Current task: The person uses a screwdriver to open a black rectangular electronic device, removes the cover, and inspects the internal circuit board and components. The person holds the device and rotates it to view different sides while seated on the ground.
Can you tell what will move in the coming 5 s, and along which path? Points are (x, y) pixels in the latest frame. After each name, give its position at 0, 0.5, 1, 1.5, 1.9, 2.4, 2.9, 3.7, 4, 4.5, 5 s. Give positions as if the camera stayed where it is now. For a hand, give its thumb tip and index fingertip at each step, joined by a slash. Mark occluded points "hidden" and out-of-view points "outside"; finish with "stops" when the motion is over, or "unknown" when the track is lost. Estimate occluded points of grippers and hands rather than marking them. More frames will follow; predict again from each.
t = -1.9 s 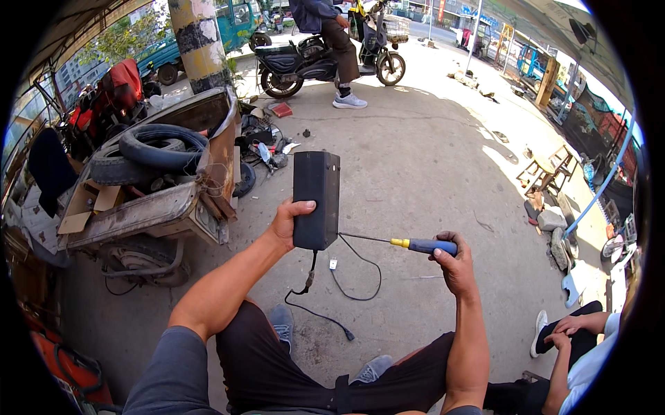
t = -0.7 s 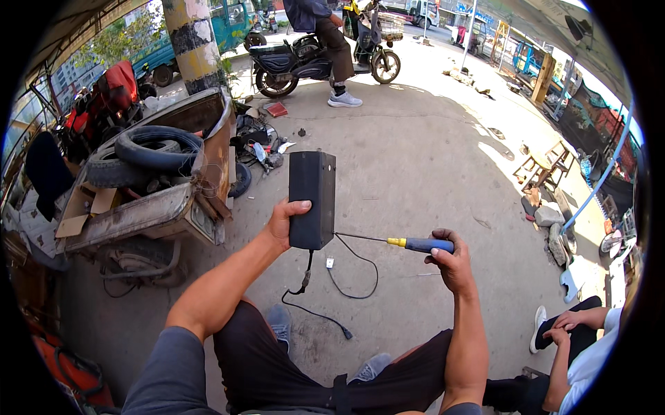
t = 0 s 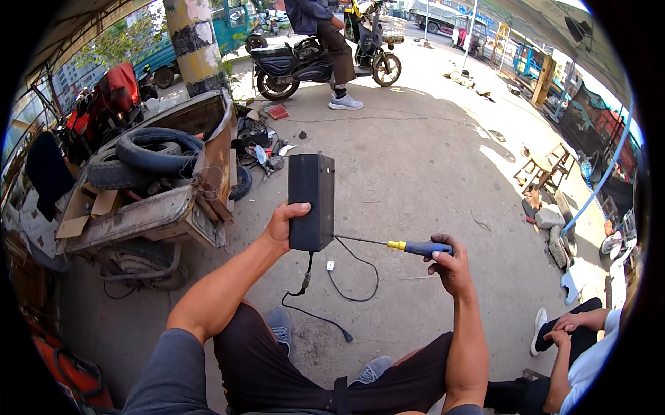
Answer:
blue and yellow screwdriver: (402, 246) (402, 248) (401, 253) (401, 252) (400, 252) (403, 251) (417, 271) (395, 337) stops
black charger body with cables: (319, 202) (319, 202) (319, 202) (317, 202) (317, 202) (314, 201) (316, 201) (332, 209) (339, 215) (333, 212) (349, 218)
black plastic charger cover: (298, 201) (298, 202) (299, 202) (296, 201) (296, 200) (293, 200) (294, 199) (308, 207) (315, 212) (309, 209) (327, 215)
right hand: (439, 242)/(430, 240) (439, 242)/(430, 242) (432, 253)/(426, 252) (434, 251)/(427, 247) (431, 255)/(427, 252) (431, 259)/(433, 245) (435, 267)/(438, 264) (390, 250)/(387, 257) (357, 250)/(358, 259) (372, 250)/(375, 255) (355, 251)/(370, 226)

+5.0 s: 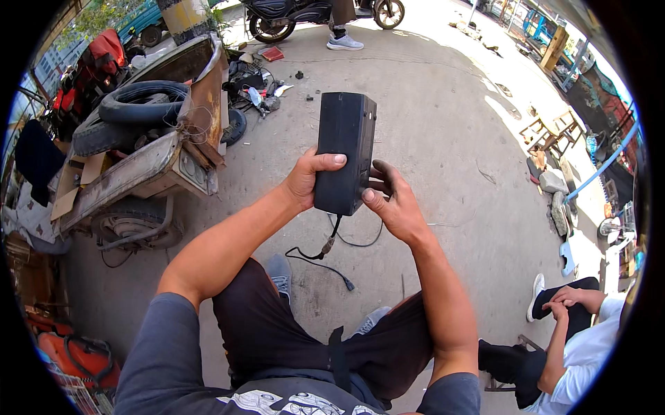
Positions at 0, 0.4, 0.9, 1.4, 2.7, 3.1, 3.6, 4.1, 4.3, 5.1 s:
black charger body with cables: (353, 155) (368, 163) (368, 162) (367, 162) (369, 158) (373, 158) (382, 153) (394, 155) (404, 155) (446, 161)
black plastic charger cover: (328, 151) (346, 160) (345, 160) (345, 160) (346, 156) (346, 156) (340, 150) (341, 150) (343, 150) (320, 142)
green circuit board with components: hidden hidden hidden hidden hidden hidden (371, 153) (389, 156) (401, 157) (444, 165)
left hand: (344, 158)/(360, 148) (362, 165)/(371, 161) (362, 165)/(371, 161) (360, 162)/(370, 161) (359, 152)/(368, 160) (357, 150)/(368, 158) (352, 135)/(374, 144) (341, 132)/(366, 139) (335, 133)/(363, 142) (300, 118)/(340, 129)
right hand: (360, 192)/(376, 165) (356, 198)/(372, 170) (360, 196)/(373, 171) (361, 193)/(370, 174) (367, 186)/(366, 172) (372, 183)/(366, 175) (395, 176)/(371, 174) (425, 172)/(387, 164) (441, 171)/(392, 161) (488, 190)/(429, 165)

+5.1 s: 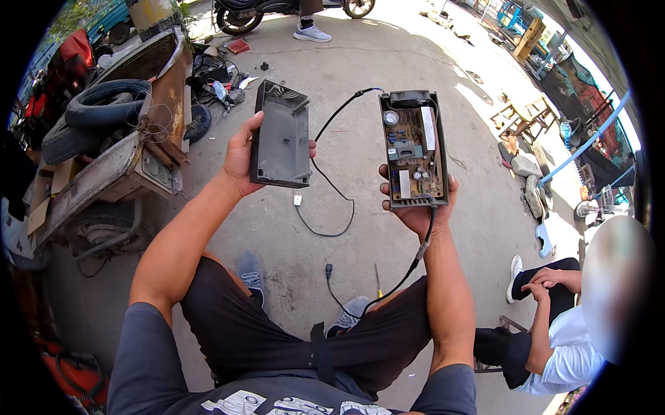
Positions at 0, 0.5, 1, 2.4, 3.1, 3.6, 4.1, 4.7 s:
black charger body with cables: (414, 149) (421, 157) (415, 166) (414, 167) (408, 165) (391, 167) (380, 162) (370, 163)
black plastic charger cover: (282, 135) (268, 144) (227, 226) hidden hidden hidden hidden hidden
green circuit board with components: (412, 154) (420, 160) (414, 168) (413, 171) (407, 168) (391, 170) (379, 165) (369, 167)
left hand: (261, 111)/(303, 120) (255, 121)/(286, 133) (213, 210)/(232, 215) (221, 224)/(222, 226) (354, 166)/(357, 163) (353, 168)/(363, 156) (341, 158)/(357, 153) (330, 140)/(364, 144)
right hand: (459, 178)/(396, 154) (466, 181)/(404, 155) (460, 187)/(398, 164) (458, 191)/(394, 164) (454, 193)/(388, 164) (439, 192)/(377, 170) (426, 178)/(368, 169) (420, 173)/(359, 169)

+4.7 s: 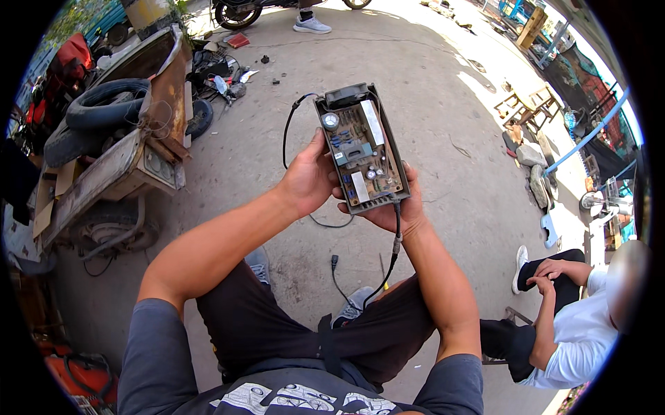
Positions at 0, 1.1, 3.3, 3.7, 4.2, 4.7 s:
black charger body with cables: (362, 149) (342, 145) (328, 208) (326, 204) stops
green circuit board with components: (361, 153) (342, 148) (334, 212) (331, 208) stops
left hand: (321, 127)/(356, 131) (296, 112)/(353, 119) (340, 176)/(353, 201) (335, 170)/(352, 194) stops
right hand: (412, 158)/(351, 155) (383, 159)/(351, 168) (379, 147)/(381, 140) (369, 156)/(375, 154) (365, 165)/(372, 156) (367, 166)/(376, 157)

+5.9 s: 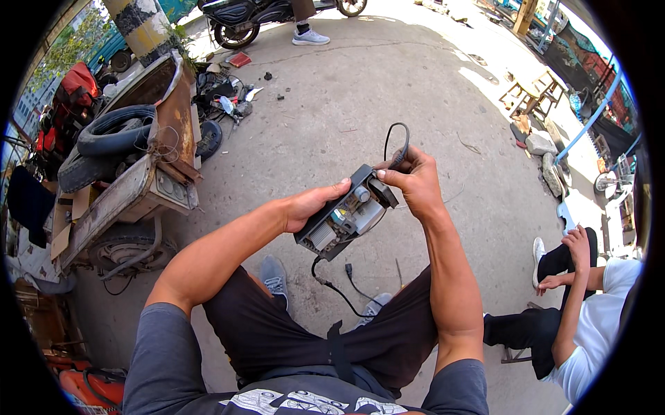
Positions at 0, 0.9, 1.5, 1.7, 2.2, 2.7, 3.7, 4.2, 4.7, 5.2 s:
black charger body with cables: (341, 212) (342, 212) (343, 212) (342, 207) (334, 188) (329, 185) (325, 179) (326, 178) (304, 158) (301, 156)
green circuit board with components: (348, 216) (348, 216) (349, 215) (348, 212) (345, 193) (344, 188) (344, 183) (342, 182) (321, 162) (319, 160)
left hand: (348, 178)/(366, 201) (349, 178)/(366, 201) (348, 177)/(367, 197) (345, 173)/(367, 195) (334, 156)/(359, 177) (332, 157)/(353, 169) (324, 149)/(353, 165) (323, 148)/(352, 164) (295, 131)/(328, 145) (290, 128)/(325, 143)
right hand: (382, 172)/(387, 164) (382, 170)/(387, 163) (386, 166)/(386, 159) (386, 164)/(386, 155) (372, 172)/(385, 170) (341, 193)/(355, 182) (353, 181)/(356, 176) (348, 180)/(355, 175) (343, 210)/(342, 211) (330, 210)/(334, 216)

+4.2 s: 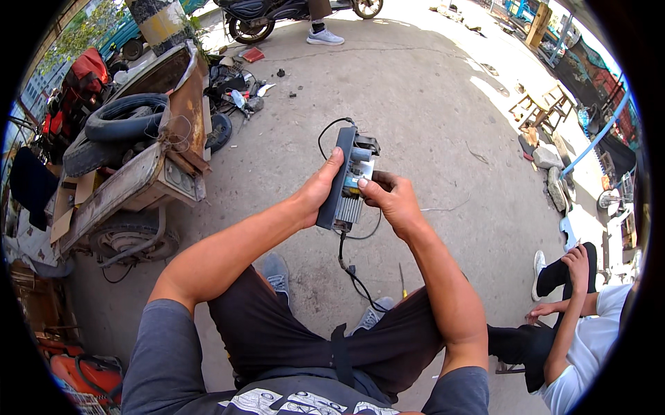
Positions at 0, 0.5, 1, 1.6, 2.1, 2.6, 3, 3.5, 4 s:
black charger body with cables: (338, 178) (317, 157) (314, 155) (313, 152) (312, 153) (313, 154) (320, 162) (334, 171) (331, 170)
green circuit board with components: (353, 184) (334, 162) (332, 160) (331, 157) (331, 157) (333, 157) (339, 167) (353, 176) (361, 178)
left hand: (337, 148)/(364, 166) (310, 129)/(342, 146) (305, 126)/(339, 143) (304, 124)/(338, 142) (303, 124)/(338, 139) (304, 125)/(340, 139) (316, 133)/(344, 147) (336, 142)/(353, 151) (334, 141)/(357, 146)
right hand: (360, 182)/(365, 177) (353, 211)/(351, 213) (339, 211)/(343, 217) (341, 206)/(343, 213) (342, 205)/(341, 214) (344, 206)/(347, 213) (361, 178)/(369, 166) (358, 177)/(367, 168) (385, 169)/(369, 171)

